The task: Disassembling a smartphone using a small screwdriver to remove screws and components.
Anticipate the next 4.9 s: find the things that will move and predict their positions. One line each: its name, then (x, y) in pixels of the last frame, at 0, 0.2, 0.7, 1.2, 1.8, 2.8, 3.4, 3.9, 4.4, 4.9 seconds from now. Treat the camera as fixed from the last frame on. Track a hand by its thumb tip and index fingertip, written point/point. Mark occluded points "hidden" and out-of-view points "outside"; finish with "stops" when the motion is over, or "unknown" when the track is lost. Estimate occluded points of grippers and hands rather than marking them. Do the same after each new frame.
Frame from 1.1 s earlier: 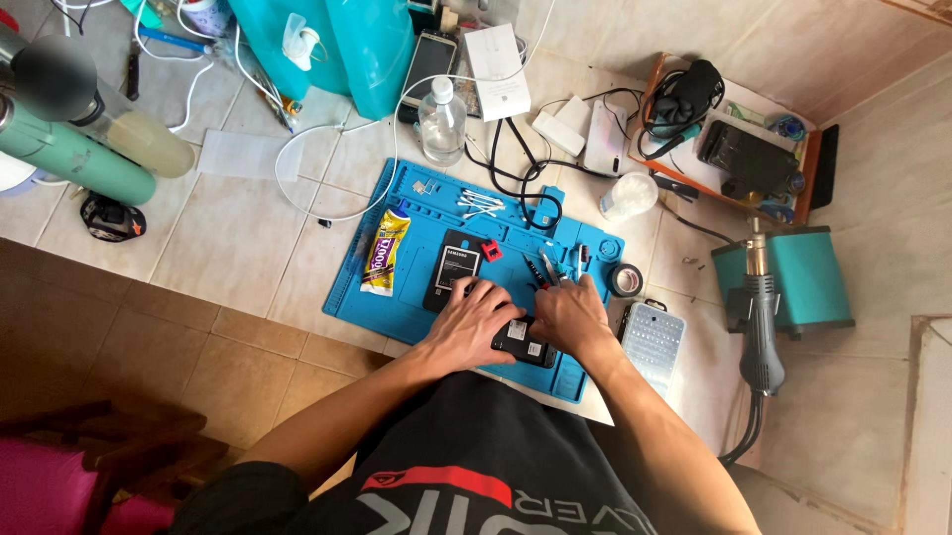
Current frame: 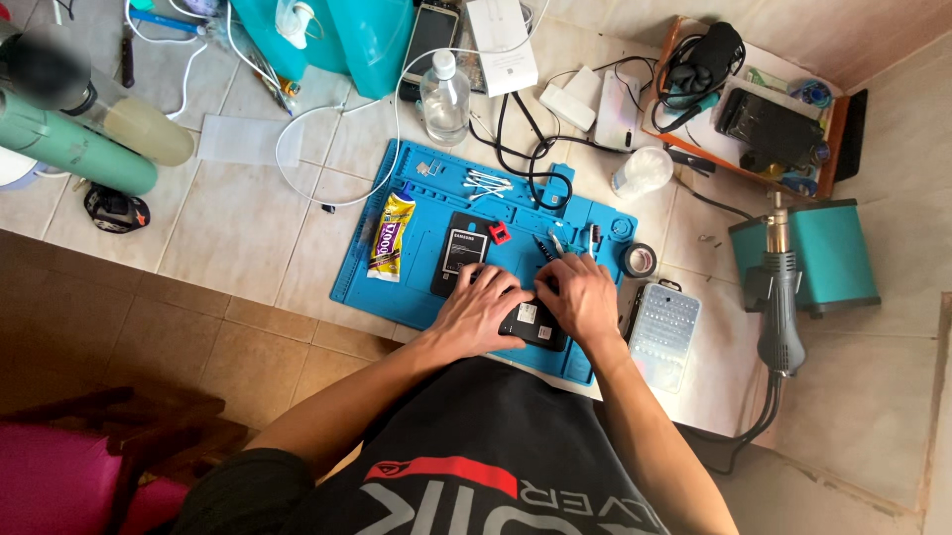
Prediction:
thin metal precision tool: hidden hidden hidden (574, 276) (562, 302) (553, 301) stops
right hand: (537, 286)/(545, 280) (546, 289)/(550, 282) (551, 295)/(563, 288) (582, 291)/(584, 287) (558, 310)/(565, 305) (553, 310)/(558, 304) (554, 308)/(560, 303) (549, 299)/(558, 297) stops

